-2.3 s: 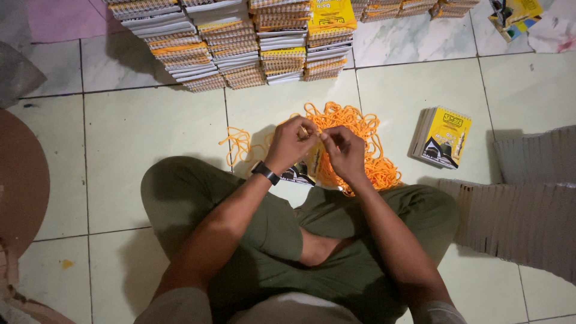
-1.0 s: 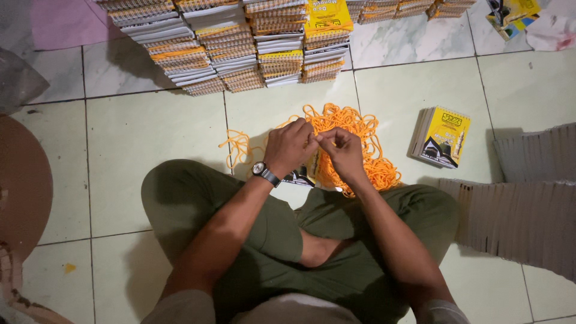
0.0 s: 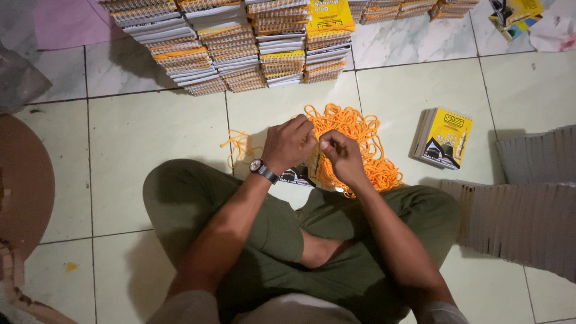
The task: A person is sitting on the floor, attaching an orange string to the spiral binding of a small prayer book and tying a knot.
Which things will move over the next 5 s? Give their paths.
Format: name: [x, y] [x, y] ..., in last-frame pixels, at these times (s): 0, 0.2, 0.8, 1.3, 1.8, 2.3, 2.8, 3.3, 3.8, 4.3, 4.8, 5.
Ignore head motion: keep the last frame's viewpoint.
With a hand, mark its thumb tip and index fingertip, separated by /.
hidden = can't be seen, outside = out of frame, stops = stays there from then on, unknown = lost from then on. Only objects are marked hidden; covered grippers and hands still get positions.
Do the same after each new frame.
yellow spiral-bound prayer book: [301, 167] [301, 167] [301, 167] [301, 167] [301, 167] [301, 167] [301, 167] [301, 167] [301, 167] [301, 167] [295, 178] [277, 189]
orange string: [318, 142] [317, 142] [316, 139] [316, 138] [321, 137] [319, 140] [320, 139] [325, 144] [325, 141] [324, 141] [359, 166] [399, 160]
left hand: [311, 133]/[310, 134] [309, 132]/[310, 132] [310, 131]/[310, 132] [306, 128]/[307, 128] [318, 139]/[326, 125] [319, 146]/[314, 146] [321, 150]/[310, 153] [324, 150]/[315, 150] [327, 153]/[322, 152] [329, 147]/[320, 146] [305, 143]/[296, 131] [295, 123]/[277, 134]
right hand: [320, 143]/[318, 146] [319, 142]/[317, 144] [318, 141]/[318, 147] [320, 142]/[321, 147] [326, 134]/[323, 134] [320, 134]/[323, 147] [321, 133]/[323, 142] [329, 130]/[330, 152] [326, 134]/[331, 154] [330, 123]/[336, 145] [472, 171]/[434, 177] outside

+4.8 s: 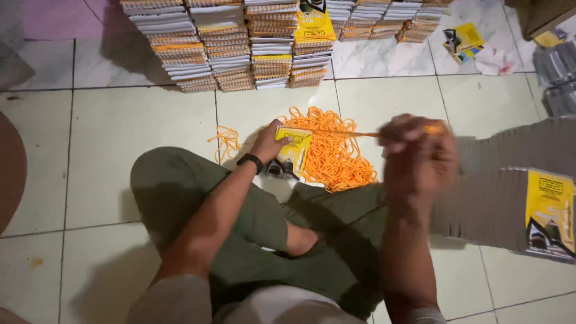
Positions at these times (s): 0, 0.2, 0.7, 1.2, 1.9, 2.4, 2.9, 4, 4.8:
yellow spiral-bound prayer book: [289, 153] [280, 144] hidden [174, 246] [193, 247] [294, 293] [257, 172] [314, 209] [296, 210]
orange string: [347, 133] [377, 139] [361, 155] [350, 145] [349, 154] [319, 171] [306, 140] [314, 164] [299, 172]
left hand: [292, 139]/[283, 129] [285, 116]/[268, 125] [262, 165]/[271, 157] [216, 138]/[224, 136] [228, 136]/[228, 145] [325, 229]/[320, 230] [251, 124]/[259, 126] [311, 188]/[306, 165] [289, 182]/[286, 182]
right hand: [434, 129]/[406, 139] [515, 157]/[515, 157] [435, 132]/[425, 141] [466, 159]/[458, 162] [443, 154]/[433, 156] [312, 78]/[308, 89] [362, 125]/[350, 133] [312, 167]/[308, 176] [300, 168]/[300, 173]

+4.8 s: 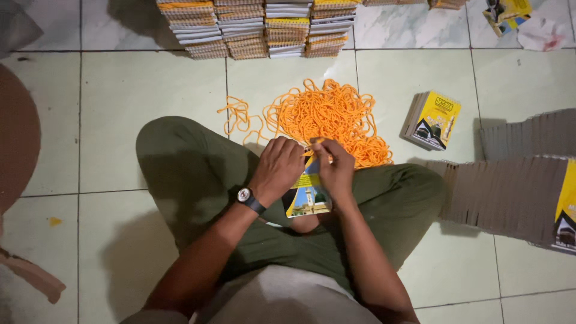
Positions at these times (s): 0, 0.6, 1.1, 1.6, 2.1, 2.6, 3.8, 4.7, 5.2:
yellow spiral-bound prayer book: [306, 186] [304, 187] [304, 191] [295, 192] [295, 192] [295, 191] [292, 188] [324, 116] [373, 4]
orange string: [311, 147] [308, 152] [305, 153] [307, 159] [303, 154] [302, 154] [306, 155] [328, 107] [379, 19]
left hand: [301, 157]/[297, 156] [302, 156]/[297, 156] [303, 158]/[301, 155] [302, 160]/[301, 154] [296, 156]/[299, 154] [296, 158]/[298, 156] [298, 153]/[299, 153] [323, 118]/[324, 80] [318, 82]/[299, 48]
right hand: [313, 143]/[313, 148] [312, 151]/[314, 147] [319, 160]/[306, 156] [301, 174]/[304, 159] [306, 160]/[306, 153] [305, 157]/[303, 150] [302, 158]/[307, 156] [336, 129]/[359, 93] [404, 25]/[392, 9]

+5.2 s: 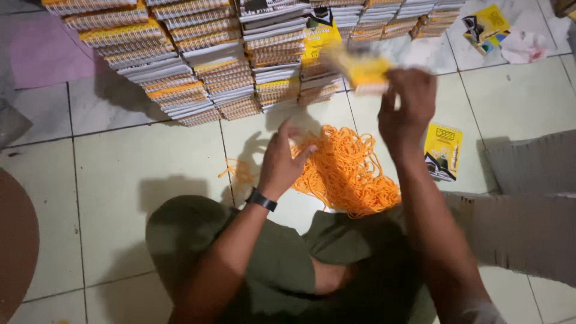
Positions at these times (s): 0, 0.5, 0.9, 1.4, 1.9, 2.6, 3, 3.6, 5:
yellow spiral-bound prayer book: [360, 68] [326, 36] stops
orange string: [369, 85] [334, 58] hidden hidden hidden hidden hidden hidden hidden
yellow spiral-bound prayer book: [442, 152] [442, 152] [442, 152] [434, 149] [441, 154] [302, 164] [295, 171] [289, 187] [286, 186]
left hand: [316, 148]/[292, 118] [318, 160]/[308, 133] [318, 167]/[314, 145] [306, 177]/[307, 164] [305, 174]/[305, 165] [290, 157]/[289, 151] [280, 142]/[291, 137] [299, 154]/[306, 154] [298, 143]/[308, 152]
right hand: [395, 87]/[382, 77] [335, 64]/[335, 41] [322, 61]/[321, 43] [404, 184]/[424, 147] [421, 167]/[426, 155] [324, 184]/[326, 174] [339, 152]/[340, 151] [356, 155]/[348, 145] [337, 159]/[336, 157]

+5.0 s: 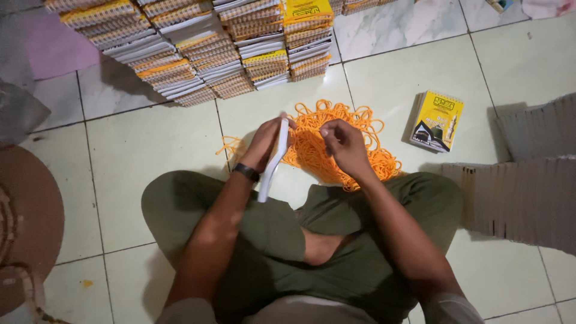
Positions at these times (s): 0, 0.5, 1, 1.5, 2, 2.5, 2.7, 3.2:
yellow spiral-bound prayer book: [274, 159] [283, 151] [289, 152] [292, 154] [292, 155] [295, 155] [295, 154] [291, 148]
orange string: [308, 131] [313, 139] [317, 136] [318, 138] [318, 138] [322, 140] [324, 138] [322, 131]
left hand: [285, 116]/[297, 126] [269, 105]/[286, 129] [278, 109]/[284, 134] [284, 111]/[290, 135] [290, 114]/[295, 136] [294, 118]/[295, 137] [292, 115]/[295, 136] [275, 108]/[283, 129]
right hand: [323, 130]/[322, 129] [324, 136]/[323, 138] [319, 136]/[317, 130] [306, 145]/[321, 113] [297, 149]/[320, 107] [332, 153]/[327, 107] [334, 147]/[326, 107] [327, 131]/[326, 133]

